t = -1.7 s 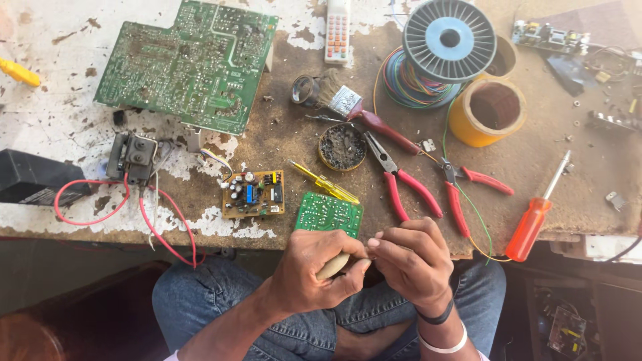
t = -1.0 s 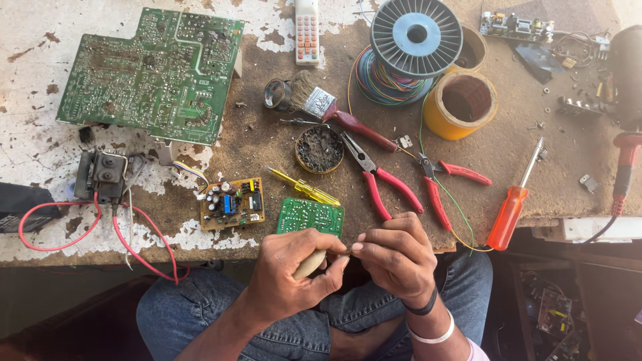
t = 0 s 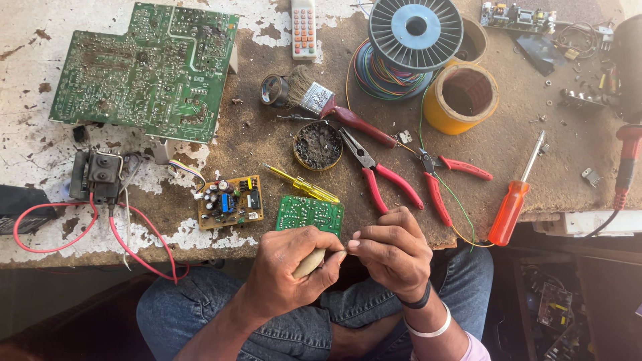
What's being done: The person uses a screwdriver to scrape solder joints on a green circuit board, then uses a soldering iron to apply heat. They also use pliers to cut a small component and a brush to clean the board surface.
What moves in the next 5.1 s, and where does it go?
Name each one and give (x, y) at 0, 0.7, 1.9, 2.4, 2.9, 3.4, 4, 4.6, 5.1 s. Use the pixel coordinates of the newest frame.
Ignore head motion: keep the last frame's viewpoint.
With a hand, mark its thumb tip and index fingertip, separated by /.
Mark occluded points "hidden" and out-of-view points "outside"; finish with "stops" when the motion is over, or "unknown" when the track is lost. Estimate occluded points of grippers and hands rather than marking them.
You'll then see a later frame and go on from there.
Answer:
beige desoldering wick spool: (310, 263) (308, 263) (284, 257) (309, 153) (306, 178) (306, 188) (316, 205) (339, 197) (341, 196)
round tin of flux: (318, 145) (318, 145) (318, 145) (318, 145) (325, 179) (338, 212) (337, 215) (337, 205) (341, 203)
left hand: (345, 255)/(335, 248) (343, 255)/(333, 247) (306, 232)/(295, 226) (317, 159)/(310, 146) (323, 179)/(318, 165) (317, 189)/(311, 181) (313, 204)/(306, 195) (340, 194)/(338, 181) (343, 194)/(341, 183)
right hand: (346, 246)/(352, 241) (344, 246)/(351, 240) (315, 265)/(335, 201) (332, 220)/(340, 180) (338, 218)/(355, 163) (328, 239)/(351, 175) (323, 240)/(343, 173) (342, 232)/(376, 162) (345, 232)/(384, 163)

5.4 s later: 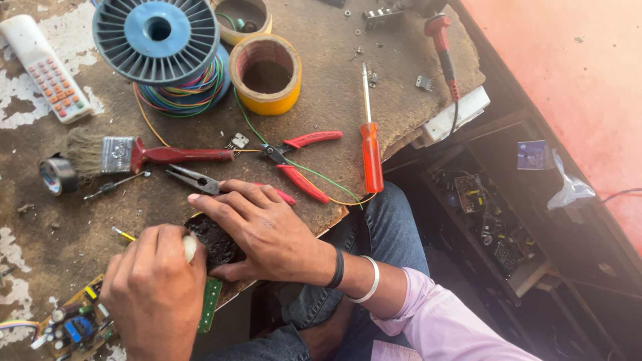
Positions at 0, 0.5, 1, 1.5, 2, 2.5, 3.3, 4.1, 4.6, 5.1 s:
beige desoldering wick spool: (189, 247) (176, 255) (137, 270) (105, 294) (77, 300) (104, 284) (117, 280) hidden hidden hidden
round tin of flux: (211, 241) (200, 247) (229, 235) (217, 238) (224, 212) (206, 205) stops
left hand: (192, 242)/(178, 237) (190, 246)/(175, 243) (179, 251)/(183, 245) (151, 263)/(153, 258) (100, 270)/(95, 266) (122, 259)/(118, 254) (135, 260)/(132, 254) unknown
right hand: (216, 278)/(194, 197) (218, 282)/(190, 200) (212, 275)/(179, 203) (192, 282)/(162, 207) (197, 268)/(186, 191) (187, 269)/(171, 212) (195, 273)/(170, 232) (232, 259)/(206, 235) unknown

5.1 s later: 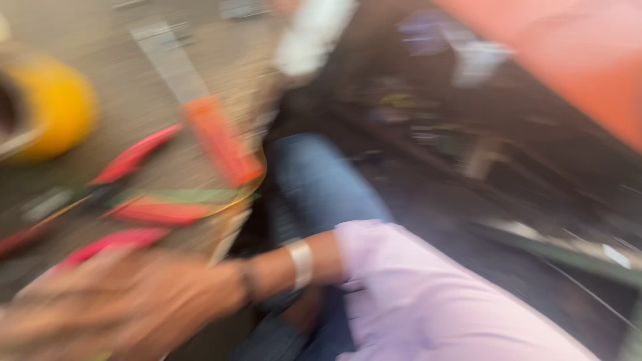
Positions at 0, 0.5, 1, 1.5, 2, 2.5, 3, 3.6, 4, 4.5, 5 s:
red-handled soldering iron: outside outside outside outside outside (399, 77) (255, 67) (211, 117) (274, 100) (280, 121) (292, 121)
left hand: (10, 291)/outside outside outside outside outside outside outside outside outside outside outside
right hand: (124, 339)/(53, 329) (24, 302)/outside (56, 304)/outside (217, 25)/outside outside (371, 143)/(349, 156) (150, 213)/(111, 201) (91, 265)/(37, 265) (175, 189)/(145, 202) (178, 198)/(155, 225) (180, 196)/(160, 228)

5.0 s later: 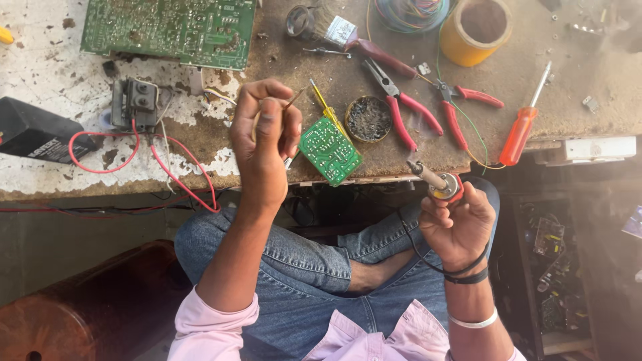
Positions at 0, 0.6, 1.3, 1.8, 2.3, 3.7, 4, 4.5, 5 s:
beige desoldering wick spool: (259, 125) (268, 136) (277, 163) (296, 188) (299, 186) (300, 190) (302, 190) (283, 184) (281, 184)
small green circuit board: (330, 150) (330, 150) (330, 150) (293, 158) (295, 154) (292, 158) (292, 156) (279, 156) (284, 159)
red-handled soldering iron: (448, 191) (446, 187) (412, 200) (414, 199) (399, 202) (367, 189) (369, 185) (356, 194) (352, 203)
left hand: (272, 102)/(285, 97) (280, 127)/(273, 119) (295, 157)/(287, 149) (303, 181)/(295, 172) (303, 181)/(297, 174) (303, 179)/(294, 173) (301, 178)/(293, 171) (285, 179)/(275, 170) (278, 190)/(273, 177)
right hand: (474, 179)/(448, 179) (476, 191)/(452, 182) (434, 214)/(427, 197) (433, 213)/(428, 195) (421, 221)/(420, 203) (387, 205)/(391, 189) (387, 196)/(391, 184) (374, 208)/(377, 194) (370, 217)/(369, 200)

